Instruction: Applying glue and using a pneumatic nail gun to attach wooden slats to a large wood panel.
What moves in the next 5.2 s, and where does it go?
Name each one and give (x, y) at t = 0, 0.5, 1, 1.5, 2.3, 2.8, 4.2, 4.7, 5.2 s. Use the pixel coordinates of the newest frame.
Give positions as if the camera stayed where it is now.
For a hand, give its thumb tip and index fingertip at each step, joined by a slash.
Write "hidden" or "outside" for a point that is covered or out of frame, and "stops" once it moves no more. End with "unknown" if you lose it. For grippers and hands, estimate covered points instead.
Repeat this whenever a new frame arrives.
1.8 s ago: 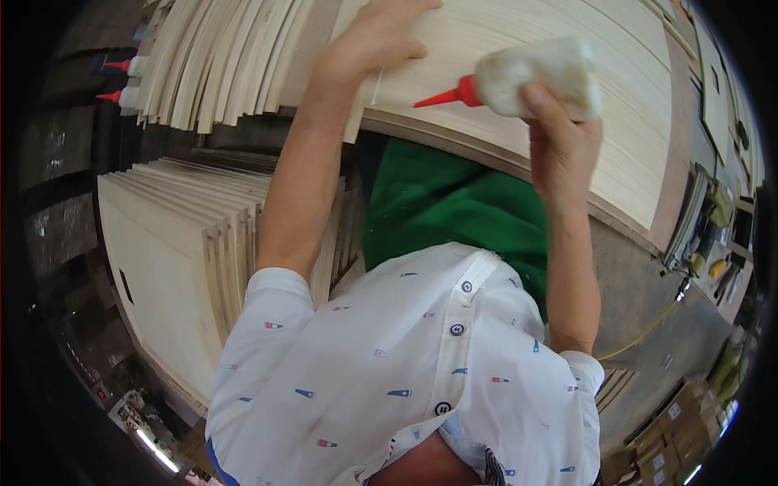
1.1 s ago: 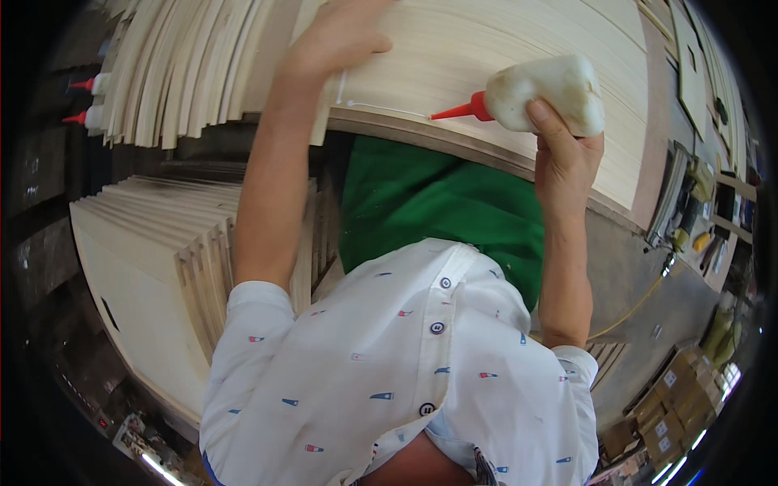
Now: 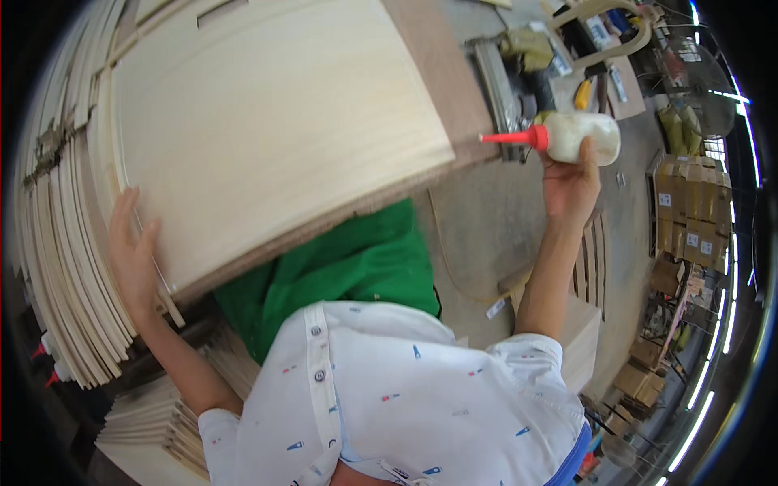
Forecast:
white glue bottle with red nozzle: (571, 137) (506, 3) (478, 12) outside stops
olive pneumatic nail gun: (517, 67) (517, 67) (517, 67) (517, 67) (517, 67) (517, 67) (517, 67) (531, 73) (494, 11)
wide pale wooden slat: hidden hidden hidden (89, 48) (115, 123) (125, 197) (149, 183) stops
left hand: (148, 225)/(132, 189) (144, 221)/(130, 203) (99, 177)/(90, 173) (111, 55)/(101, 59) (124, 232)/(147, 198) (191, 300)/(153, 279) (139, 108)/(121, 107) (135, 95)/(122, 90) (132, 95)/(118, 86)
right hand: (591, 137)/(585, 115) (511, 6)/outside outside (465, 76)/(460, 59) (150, 97)/(165, 81) (123, 177)/(138, 128) (540, 64)/(549, 56) (550, 88)/(554, 85) (531, 18)/(538, 21)

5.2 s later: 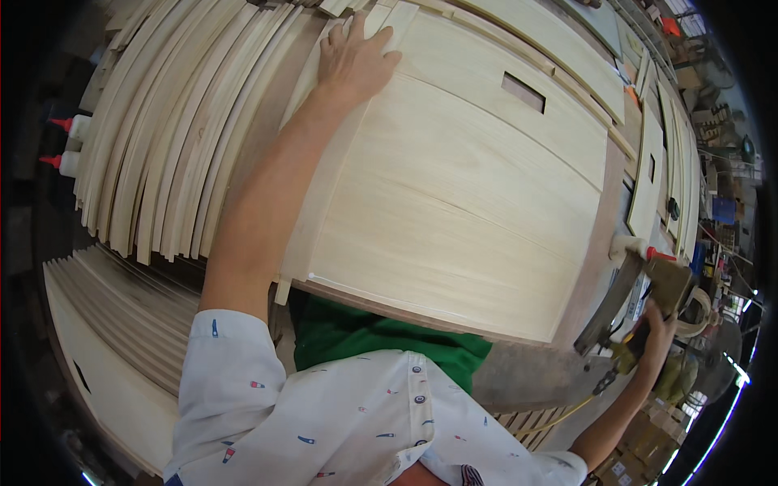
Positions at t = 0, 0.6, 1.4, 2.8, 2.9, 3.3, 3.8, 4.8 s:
olive pneumatic nail gun: (644, 298) (472, 24) (477, 43) (484, 285) (489, 282) (484, 290) (486, 290) (438, 305)
wide pale wooden slat: (338, 140) (337, 140) (341, 140) (302, 177) (299, 187) (298, 195) (296, 203) (322, 223)
left hand: (395, 56)/(387, 29) (394, 61)/(389, 35) (396, 62)/(388, 33) (331, 140)/(332, 133) (329, 140)/(326, 136) (329, 143)/(323, 141) (320, 157)/(318, 148) (312, 266)/(318, 252)
right hand: (651, 299)/(652, 299) outside/(474, 1) outside/(463, 4) (494, 297)/(505, 291) (496, 297)/(507, 290) (493, 304)/(502, 294) (496, 302)/(503, 287) (455, 318)/(469, 303)

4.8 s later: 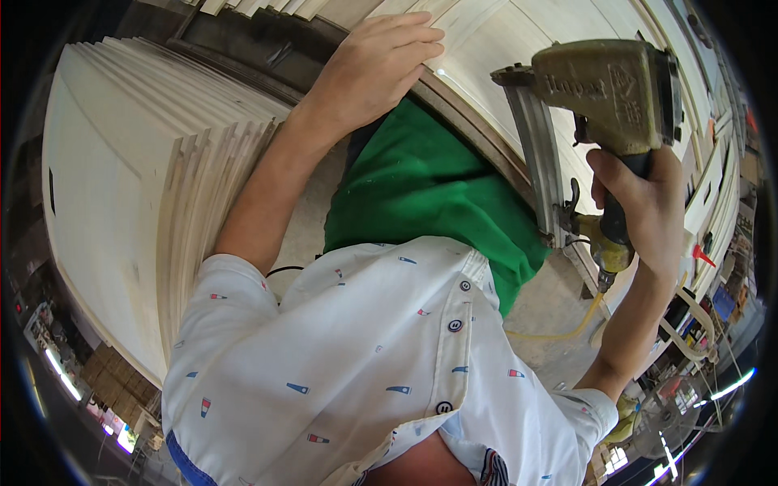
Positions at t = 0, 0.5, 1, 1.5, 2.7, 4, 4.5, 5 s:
olive pneumatic nail gun: (590, 128) (572, 98) (566, 81) (549, 58) (656, 201) hidden (653, 214) (654, 218)
wide pale wooden slat: (459, 22) (473, 21) (469, 11) (446, 47) outside stops
left hand: (419, 65)/(438, 49) (431, 72)/(450, 56) (423, 56)/(443, 38) (486, 7)/outside outside outside stops
right hand: (593, 157)/(598, 157) (576, 122)/(579, 118) (570, 108)/(577, 109) (552, 99)/(560, 96) (652, 223)/(650, 226) unknown

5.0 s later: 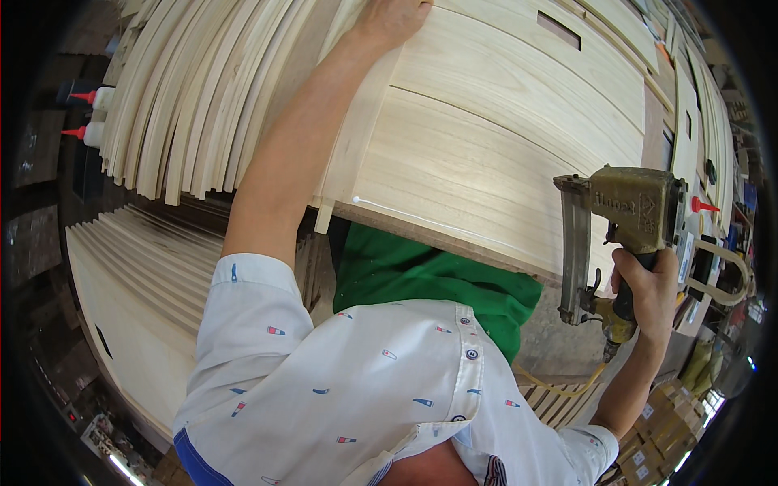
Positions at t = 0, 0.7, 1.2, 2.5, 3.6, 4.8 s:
olive pneumatic nail gun: (622, 227) (623, 229) (623, 226) outside (434, 16) (469, 163)
left hand: outside/(420, 5) outside/(423, 3) (426, 1)/(423, 6) (406, 8)/outside outside outside
right hand: (620, 251)/(620, 255) (620, 253)/(620, 254) (618, 251)/(617, 251) outside (466, 37)/(486, 42) (507, 217)/(517, 188)

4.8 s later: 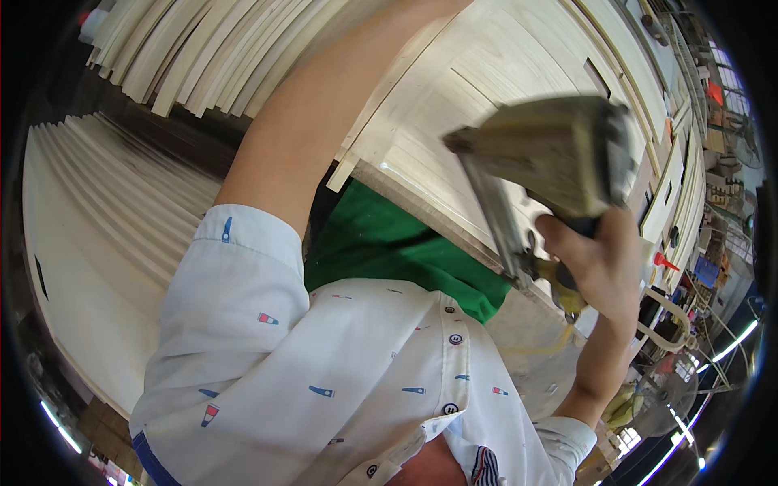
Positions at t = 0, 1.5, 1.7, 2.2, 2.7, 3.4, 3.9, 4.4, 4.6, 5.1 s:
olive pneumatic nail gun: (553, 176) (602, 308) (597, 302) (591, 294) stops
narrow pale wooden slat: hidden hidden hidden outside outside (539, 46) (611, 94) (608, 61) stops
left hand: outside (462, 2)/outside (458, 2)/outside outside outside (543, 33)/(545, 30) (613, 114)/(613, 107) (594, 50)/(594, 47) (590, 48)/(591, 44) (582, 44)/(584, 41)
right hand: (543, 228)/(550, 205) (604, 311)/(601, 314) (598, 307)/(596, 307) (593, 293)/(592, 293) (595, 292)/(594, 291) (644, 285)/(642, 275) (649, 201)/(645, 191) (652, 150)/(648, 148) (648, 144)/(643, 144) (640, 143)/(636, 141)

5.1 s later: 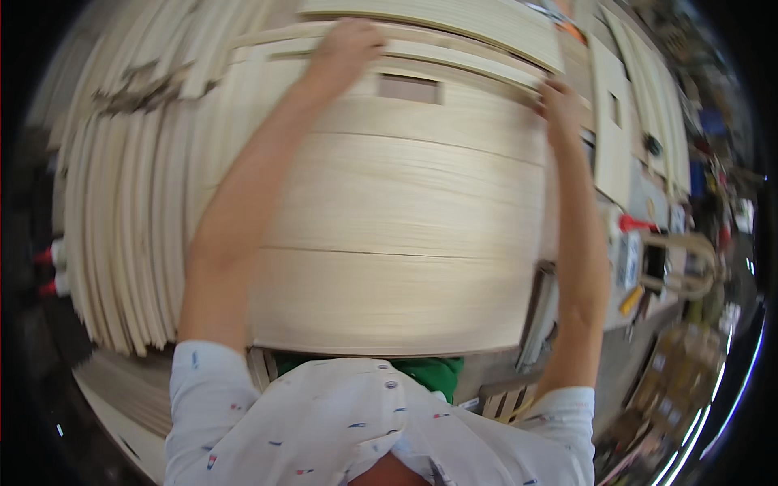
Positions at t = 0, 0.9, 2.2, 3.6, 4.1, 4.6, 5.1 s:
olive pneumatic nail gun: (545, 310) (566, 295) (574, 118) (318, 37) (353, 38) (499, 68) (591, 248)
narrow pale wooden slat: (416, 51) (434, 67) (435, 64) (252, 82) stops
left hand: (383, 51)/(384, 45) (371, 47)/(376, 36) (371, 49)/(374, 22) (294, 70)/(285, 44) (294, 70)/(285, 44) (291, 68)/(282, 43) (280, 69)/(279, 60)
right hand: (542, 88)/(540, 85) (575, 317)/(584, 312) (577, 105)/(577, 114) (313, 22)/(337, 25) (352, 22)/(370, 26) (505, 57)/(515, 63) (608, 232)/(608, 228)

